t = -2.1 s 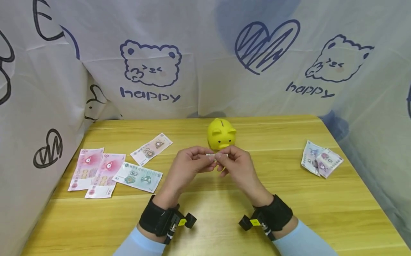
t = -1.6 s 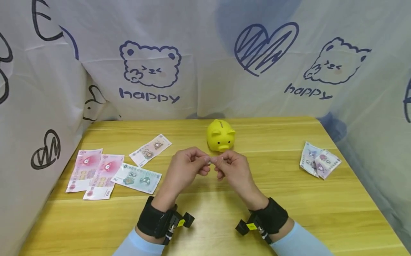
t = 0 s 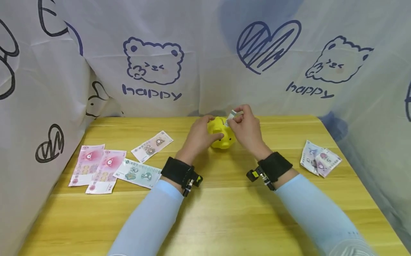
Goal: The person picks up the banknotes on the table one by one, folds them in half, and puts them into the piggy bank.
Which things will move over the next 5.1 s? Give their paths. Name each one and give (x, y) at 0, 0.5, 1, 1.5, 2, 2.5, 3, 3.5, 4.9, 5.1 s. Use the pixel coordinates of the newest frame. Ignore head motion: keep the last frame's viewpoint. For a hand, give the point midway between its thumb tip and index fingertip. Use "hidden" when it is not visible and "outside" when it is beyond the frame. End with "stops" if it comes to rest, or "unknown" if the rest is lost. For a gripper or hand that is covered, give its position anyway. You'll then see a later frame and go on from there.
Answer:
left hand: (217, 126) (224, 128) (224, 127) (224, 128) (224, 129) (224, 129) (223, 128) (223, 127) (208, 143) (207, 155)
right hand: (230, 116) (226, 113) (221, 114) (220, 118) (225, 110) (221, 110) (219, 120) (221, 123) (271, 149) (275, 151)

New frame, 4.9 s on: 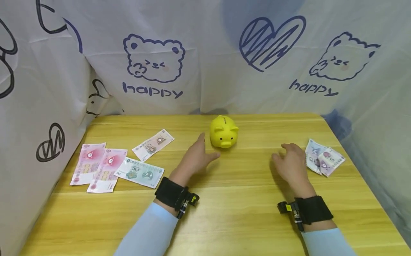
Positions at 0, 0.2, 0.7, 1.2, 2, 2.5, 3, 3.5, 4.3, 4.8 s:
blue 10 banknote: (313, 155) (314, 155) (288, 152) (253, 154) (251, 158) (228, 178) (212, 165) (203, 159) (227, 152) (218, 159)
purple 5 banknote: (330, 161) (330, 161) (308, 154) (298, 150) stops
left hand: (210, 142) (209, 154) (211, 160) (211, 163) (212, 166) (221, 157) (209, 150) (197, 141) (207, 156) (208, 150)
right hand: (273, 148) (277, 150) (252, 158) (225, 166) (251, 152) (225, 168) (214, 165) (211, 176) (243, 140) (228, 146)

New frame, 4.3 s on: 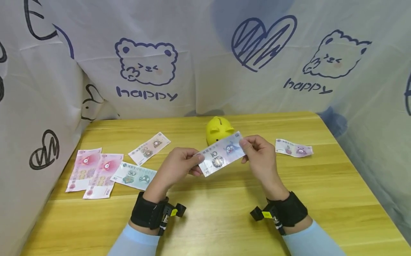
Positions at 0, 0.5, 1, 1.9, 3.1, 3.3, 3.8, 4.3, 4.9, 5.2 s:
blue 10 banknote: (222, 154) (213, 161) (215, 159) (213, 170) (215, 151) (215, 153) (216, 156) (215, 162) (215, 155) (216, 152)
left hand: (203, 158) (204, 151) (200, 149) (210, 156) (203, 149) (203, 149) (204, 151) (211, 155) (207, 153) (203, 150)
right hand: (238, 141) (223, 147) (223, 149) (216, 158) (224, 147) (224, 149) (223, 150) (218, 156) (218, 156) (220, 149)

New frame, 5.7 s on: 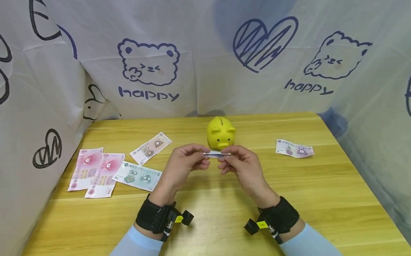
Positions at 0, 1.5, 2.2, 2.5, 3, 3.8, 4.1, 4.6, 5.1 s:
blue 10 banknote: (217, 154) (215, 158) (227, 135) (230, 115) (225, 109) (222, 112) hidden hidden hidden
left hand: (205, 151) (208, 156) (211, 140) (218, 125) (223, 128) (221, 128) stops
right hand: (221, 152) (221, 155) (227, 129) (230, 111) (221, 108) (220, 111) (219, 117) (219, 120) (219, 122)

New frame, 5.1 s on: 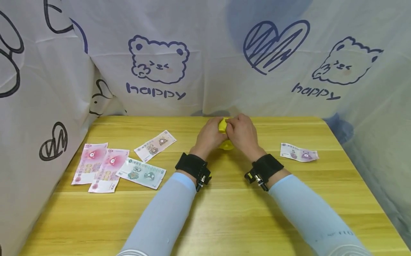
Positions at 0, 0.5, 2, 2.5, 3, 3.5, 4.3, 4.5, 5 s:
purple 5 banknote: (299, 153) (299, 153) (299, 153) (299, 153) (292, 153) (262, 152) (257, 154) (257, 162) (231, 166)
left hand: (224, 126) (224, 126) (223, 126) (211, 159) (214, 172) (213, 173) (212, 174) (212, 174) (220, 167)
right hand: (226, 123) (226, 124) (238, 128) (256, 145) (254, 153) (238, 158) (257, 155) (256, 156) (235, 156)

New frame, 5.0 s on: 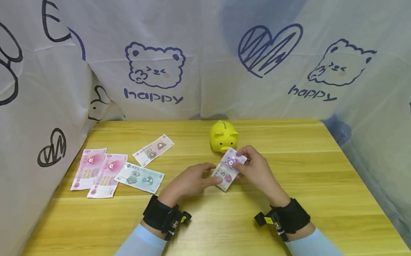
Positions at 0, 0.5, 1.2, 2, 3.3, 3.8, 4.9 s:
purple 5 banknote: (229, 169) (219, 167) (216, 159) (215, 165) (221, 170) (218, 171) (214, 163)
left hand: (217, 170) (209, 163) (199, 149) (201, 151) (210, 157) (212, 158) (207, 152)
right hand: (232, 159) (229, 158) (230, 159) (230, 161) (228, 157) (227, 158) (222, 165)

